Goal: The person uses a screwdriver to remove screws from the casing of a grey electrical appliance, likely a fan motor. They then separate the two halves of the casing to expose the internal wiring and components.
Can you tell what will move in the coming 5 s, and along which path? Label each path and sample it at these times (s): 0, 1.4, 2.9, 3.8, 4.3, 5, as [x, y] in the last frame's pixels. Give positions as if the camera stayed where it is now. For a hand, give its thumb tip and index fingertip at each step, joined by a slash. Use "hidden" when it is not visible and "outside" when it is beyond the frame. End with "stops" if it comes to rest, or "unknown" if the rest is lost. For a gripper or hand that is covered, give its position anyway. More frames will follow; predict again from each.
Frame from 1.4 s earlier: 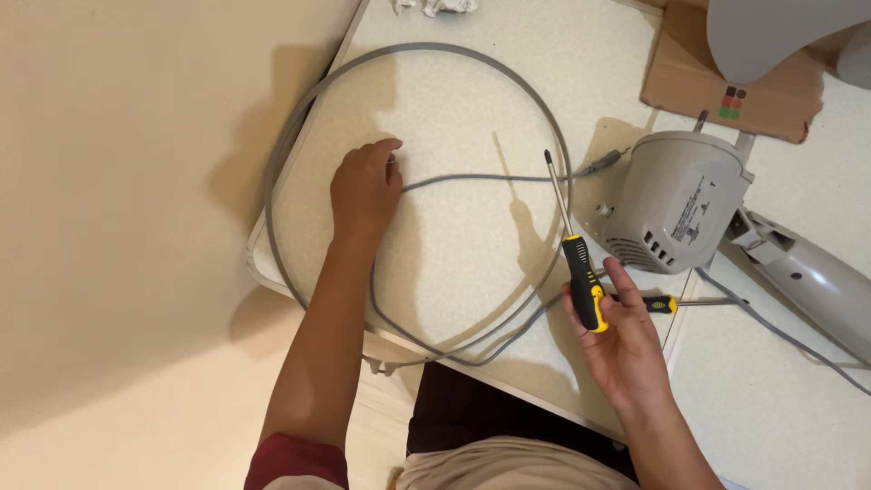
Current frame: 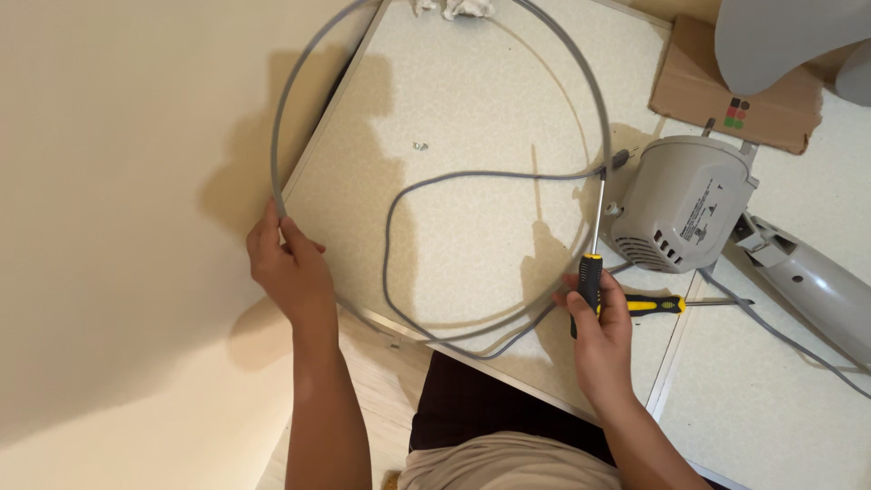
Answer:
grey plastic fan guard ring: [441, 161] [428, 136] stops
large black and yellow screwdriver: [592, 265] [728, 327] [863, 374] outside outside outside
grey fan motor with neck casing: [755, 242] [755, 242] [718, 277] stops
left hand: [287, 223]/[275, 201] [460, 221]/[439, 181] [678, 285]/[710, 253] [692, 292]/[712, 260] [695, 292]/[716, 260] [686, 291]/[711, 259]
right hand: [575, 295]/[581, 270] [679, 346]/[726, 335] [829, 385]/[862, 379] outside outside [861, 396]/outside

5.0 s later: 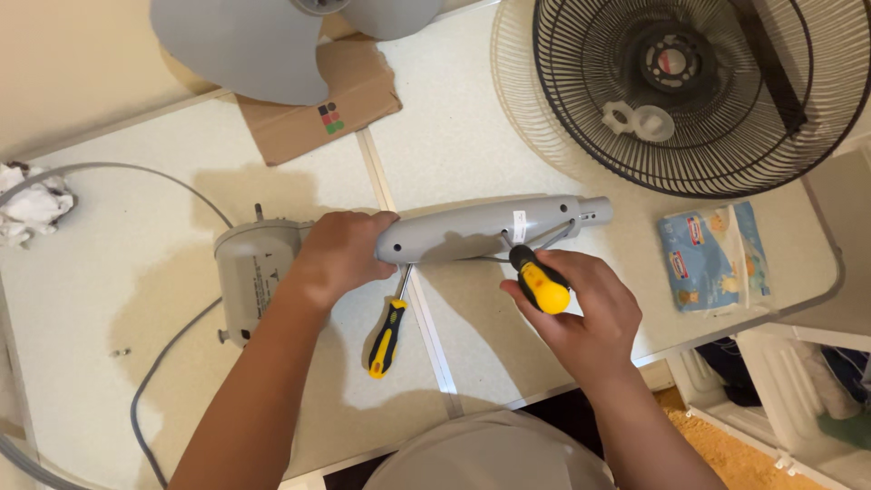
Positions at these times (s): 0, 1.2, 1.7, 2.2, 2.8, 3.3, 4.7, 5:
large black and yellow screwdriver: [529, 268] [536, 266] [548, 271] [615, 297] [609, 292] [612, 297] [531, 261] [519, 253]
left hand: [389, 272]/[394, 225] [383, 272]/[390, 233] [467, 261]/[474, 192] [458, 256]/[466, 190] [458, 263]/[467, 198] [461, 264]/[469, 198] [454, 269]/[461, 200] [455, 269]/[460, 200]
right hand: [509, 284]/[546, 255] [520, 272]/[551, 254] [536, 280]/[568, 265] [622, 320]/[682, 307] [620, 316]/[679, 301] [620, 316]/[679, 304] [513, 277]/[550, 251] [503, 265]/[536, 237]

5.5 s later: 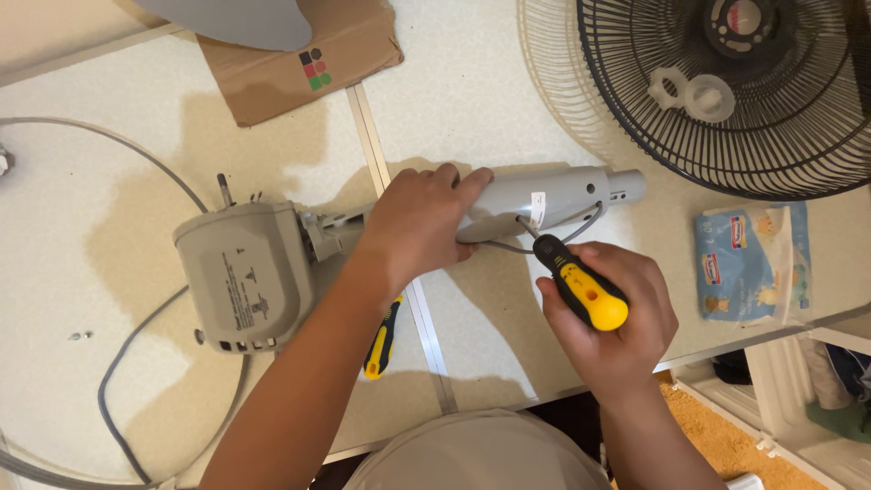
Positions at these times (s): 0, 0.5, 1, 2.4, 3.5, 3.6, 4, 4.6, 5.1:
large black and yellow screwdriver: [563, 265] [565, 275] [570, 293] [566, 301] [566, 305] [566, 306] [563, 304] [582, 324] [492, 329]
grey fan motor with neck casing: [388, 225] [392, 222] [395, 223] [403, 223] [407, 221] [407, 221] [406, 219] [402, 223] [418, 214]
left hand: [465, 257]/[482, 174] [471, 253]/[483, 169] [464, 256]/[447, 192] [474, 262]/[493, 193] [478, 260]/[497, 188] [478, 259]/[499, 186] [480, 257]/[502, 176] [378, 268]/[386, 194] [392, 248]/[388, 208]
right hand: [544, 277]/[592, 252] [548, 294]/[593, 279] [552, 311]/[601, 302] [542, 318]/[591, 308] [540, 321]/[588, 314] [540, 321]/[588, 314] [537, 320]/[585, 313] [561, 342]/[610, 340] [486, 354]/[536, 337]

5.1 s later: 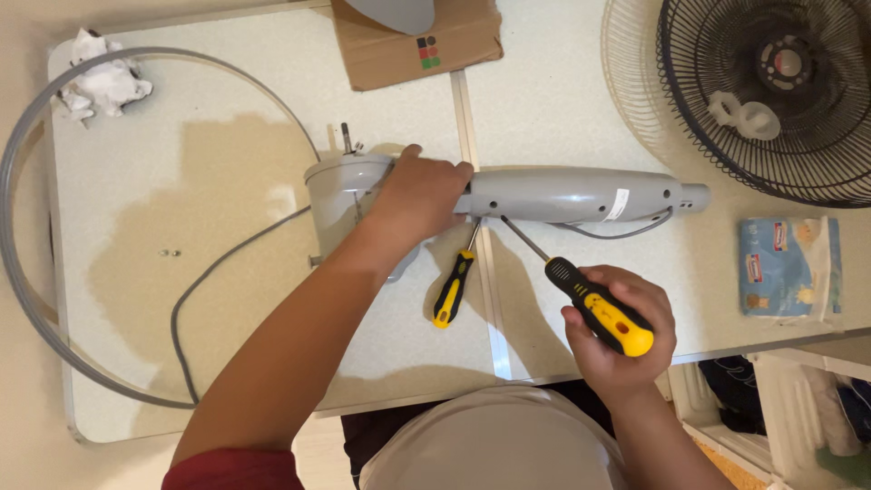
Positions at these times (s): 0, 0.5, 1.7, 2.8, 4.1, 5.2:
large black and yellow screwdriver: [574, 282] [576, 255] [511, 235] [525, 241] [551, 251] [504, 233]
right hand: [562, 307]/[619, 286] [574, 275]/[632, 256] [490, 243]/[532, 227] [510, 260]/[550, 236] [538, 269]/[596, 248] [486, 250]/[519, 218]

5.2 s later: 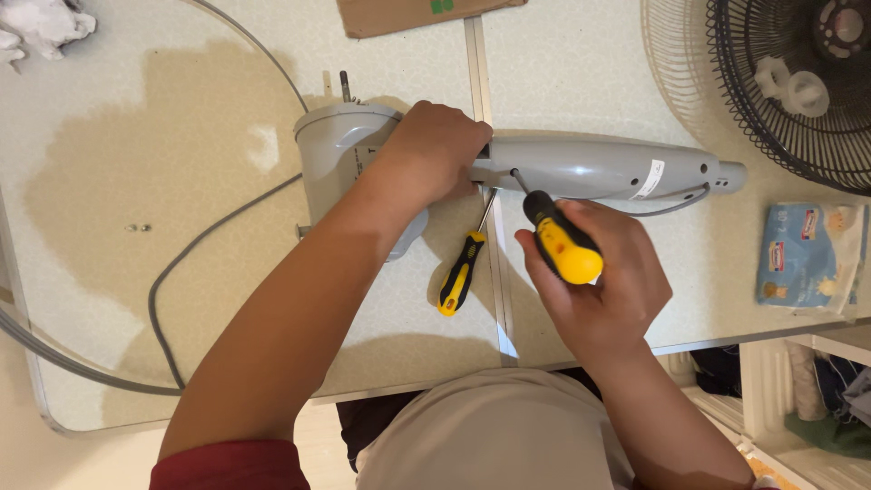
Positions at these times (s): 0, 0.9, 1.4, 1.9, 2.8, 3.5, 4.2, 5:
large black and yellow screwdriver: [550, 222] [793, 314] [735, 227] [720, 229] [641, 186] [638, 175] [634, 157] [622, 142]
grey fan motor with neck casing: [502, 165] [486, 161] [481, 167] [484, 169] [510, 165] [510, 174] [509, 172] [509, 167]
left hand: [466, 188]/[469, 154] [460, 188]/[475, 141] [457, 191]/[469, 137] [461, 193]/[475, 142] [467, 190]/[480, 146] [447, 284]/[414, 253] [406, 276]/[378, 232] [432, 172]/[430, 146]
right hand: [523, 238]/[575, 208] [786, 314]/outside [702, 236]/[730, 187] [681, 230]/[705, 187] [551, 208]/[566, 151] [540, 213]/[558, 155] [541, 222]/[550, 159] [551, 202]/[559, 164]

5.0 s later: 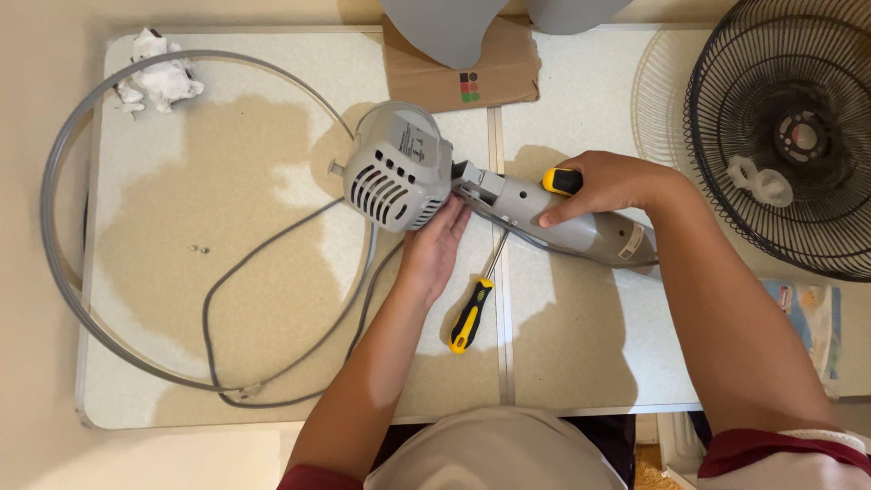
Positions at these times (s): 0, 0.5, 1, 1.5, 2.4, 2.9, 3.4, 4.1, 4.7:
large black and yellow screwdriver: [606, 184] [607, 208] [607, 222] [610, 228] [597, 250] [624, 269] [632, 260] [628, 258] [628, 253]
small black and yellow screwdriver: [483, 289] [483, 289] [483, 289] [483, 289] [483, 289] [483, 289] [490, 271] [537, 128] [532, 135]
left hand: [452, 202]/[451, 184] [465, 209]/[458, 182] [468, 209]/[455, 182] [466, 210]/[455, 195] [482, 216]/[473, 201] [489, 213]/[479, 202] [488, 304]/[494, 262] [524, 138]/[542, 131] [534, 133]/[553, 121]
right hand: [549, 229]/[557, 204] [540, 249]/[547, 208] [562, 227]/[558, 182] [545, 248]/[548, 194] [556, 248]/[568, 210] [588, 267]/[600, 236] [575, 244]/[581, 206] [576, 250]/[579, 205] [578, 251]/[581, 203]

